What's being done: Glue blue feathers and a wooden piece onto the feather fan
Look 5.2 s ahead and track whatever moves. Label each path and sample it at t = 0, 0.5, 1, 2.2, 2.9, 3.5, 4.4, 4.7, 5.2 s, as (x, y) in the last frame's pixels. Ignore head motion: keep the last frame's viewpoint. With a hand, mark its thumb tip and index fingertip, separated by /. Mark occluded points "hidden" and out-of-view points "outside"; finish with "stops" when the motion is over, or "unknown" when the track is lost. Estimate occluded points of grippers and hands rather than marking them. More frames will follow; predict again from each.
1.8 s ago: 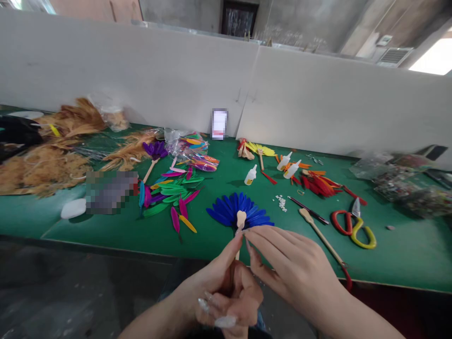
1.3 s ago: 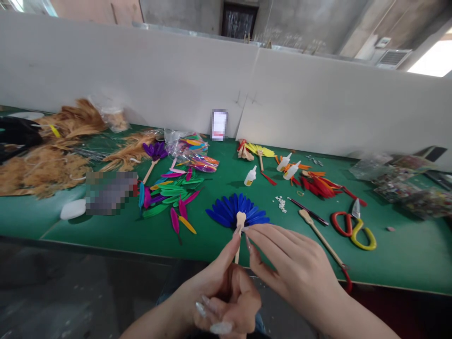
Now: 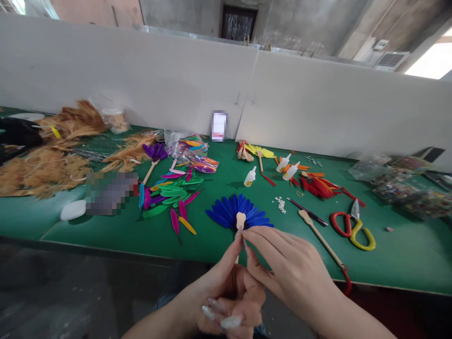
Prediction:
white glue bottle with yellow label: (250, 177) (250, 177) (250, 177) (250, 177) (250, 177) (250, 177) (250, 175) (250, 170) (236, 199)
left hand: (238, 234)/(235, 319) (242, 238)/(223, 312) (239, 255)/(227, 300) (196, 268)/(181, 278) (245, 259)/(251, 230) (220, 228)/(229, 212) (254, 181)/(252, 172) (256, 172)/(252, 168) (242, 200)/(242, 185)
right hand: (256, 242)/(245, 244) (255, 233)/(243, 235) (276, 240)/(264, 247) (272, 286)/(270, 292) (279, 202)/(284, 209) (280, 203)/(285, 209) (295, 204)/(289, 210) (295, 203)/(291, 210) (286, 211)/(282, 222)

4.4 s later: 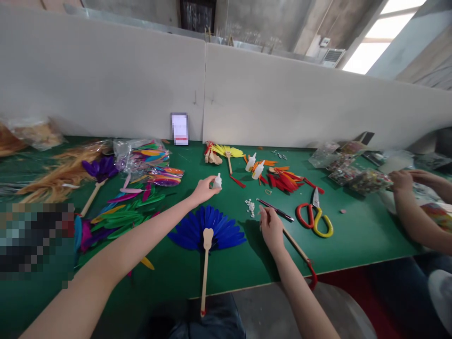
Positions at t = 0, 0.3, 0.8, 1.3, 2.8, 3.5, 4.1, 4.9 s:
white glue bottle with yellow label: (217, 184) (216, 179) (196, 222) (181, 254) (209, 218) (211, 218) stops
left hand: (221, 190)/(219, 179) (221, 181)/(217, 176) (200, 225)/(203, 203) (185, 260)/(191, 244) (219, 221)/(209, 213) (221, 224)/(211, 213) (223, 229)/(212, 213) (223, 231)/(210, 219)
right hand: (262, 209)/(259, 215) (262, 209)/(260, 215) (247, 228)/(246, 239) (223, 255)/(224, 262) (213, 278)/(212, 291) (231, 206)/(227, 213) (223, 202)/(221, 211) (230, 202)/(225, 211)

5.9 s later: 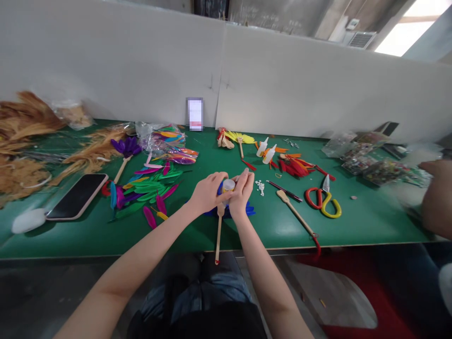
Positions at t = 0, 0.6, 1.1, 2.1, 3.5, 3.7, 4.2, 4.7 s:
white glue bottle with yellow label: (227, 187) (203, 158) (206, 150) (200, 148) (233, 185) (234, 187) (230, 181) (226, 179)
left hand: (235, 191)/(229, 181) (203, 145)/(206, 157) (215, 136)/(215, 146) (203, 128)/(206, 143) (235, 194)/(239, 186) (232, 195)/(239, 188) (233, 193)/(238, 180) (230, 194)/(234, 182)
right hand: (246, 172)/(240, 181) (242, 171)/(238, 179) (221, 179)/(219, 183) (209, 191)/(209, 190) (265, 173)/(249, 163) (262, 174)/(246, 164) (255, 176)/(241, 165) (253, 179)/(240, 168)

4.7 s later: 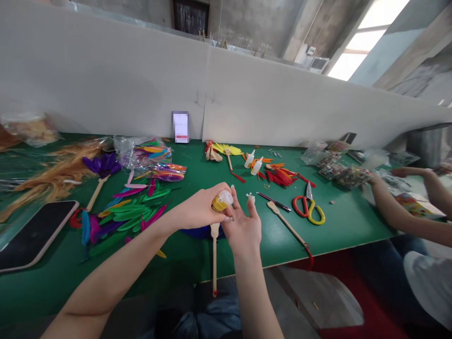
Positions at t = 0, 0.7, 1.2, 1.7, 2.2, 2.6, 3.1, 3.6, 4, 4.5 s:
white glue bottle with yellow label: (222, 202) (219, 198) (217, 200) (219, 203) (211, 192) (204, 181) (209, 188) (210, 190) stops
left hand: (226, 218)/(230, 204) (225, 214)/(227, 199) (216, 211)/(222, 201) (213, 207)/(222, 203) (216, 197)/(217, 188) (221, 191)/(215, 179) (228, 185)/(223, 178) (232, 186)/(225, 180) stops
right hand: (247, 197)/(233, 186) (244, 200)/(230, 195) (227, 213)/(218, 211) (221, 213)/(219, 209) (223, 210)/(218, 207) (225, 213)/(220, 220) (221, 225)/(218, 231) (218, 227)/(214, 232) stops

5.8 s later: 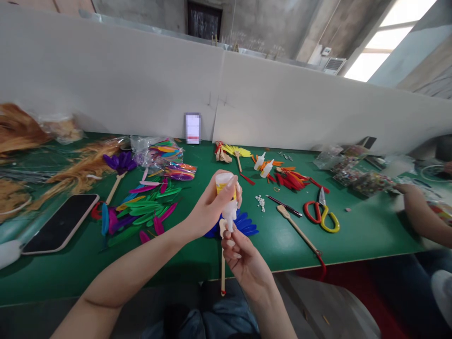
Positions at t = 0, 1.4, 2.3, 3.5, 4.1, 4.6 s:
white glue bottle with yellow label: (227, 194) (230, 202) (234, 208) (238, 213) (236, 212) (232, 208)
left hand: (237, 179)/(235, 188) (247, 201)/(239, 196) (253, 217)/(242, 204) (259, 227)/(246, 209) (259, 222)/(245, 208) (256, 219)/(240, 203)
right hand: (232, 230)/(228, 228) (235, 231)/(229, 230) (235, 233)/(229, 237) (235, 230)/(233, 240) (235, 229)/(234, 246) (233, 229)/(235, 248)

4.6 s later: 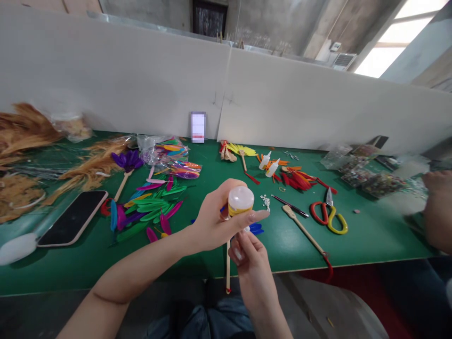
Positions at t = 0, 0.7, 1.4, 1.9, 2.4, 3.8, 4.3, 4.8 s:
white glue bottle with yellow label: (240, 206) (246, 211) (236, 202) (223, 191) (236, 201) (235, 202) (233, 199) (235, 203)
left hand: (265, 218)/(248, 201) (266, 224)/(255, 209) (256, 209)/(244, 196) (238, 189)/(233, 184) (255, 206)/(245, 195) (256, 212)/(240, 194) (253, 208)/(240, 193) (256, 215)/(241, 195)
right hand: (240, 227)/(241, 247) (240, 227)/(241, 246) (242, 225)/(236, 226) (247, 225)/(239, 226) (244, 225)/(238, 233) (242, 225)/(238, 241) (245, 224)/(238, 236) (241, 223)/(238, 241)

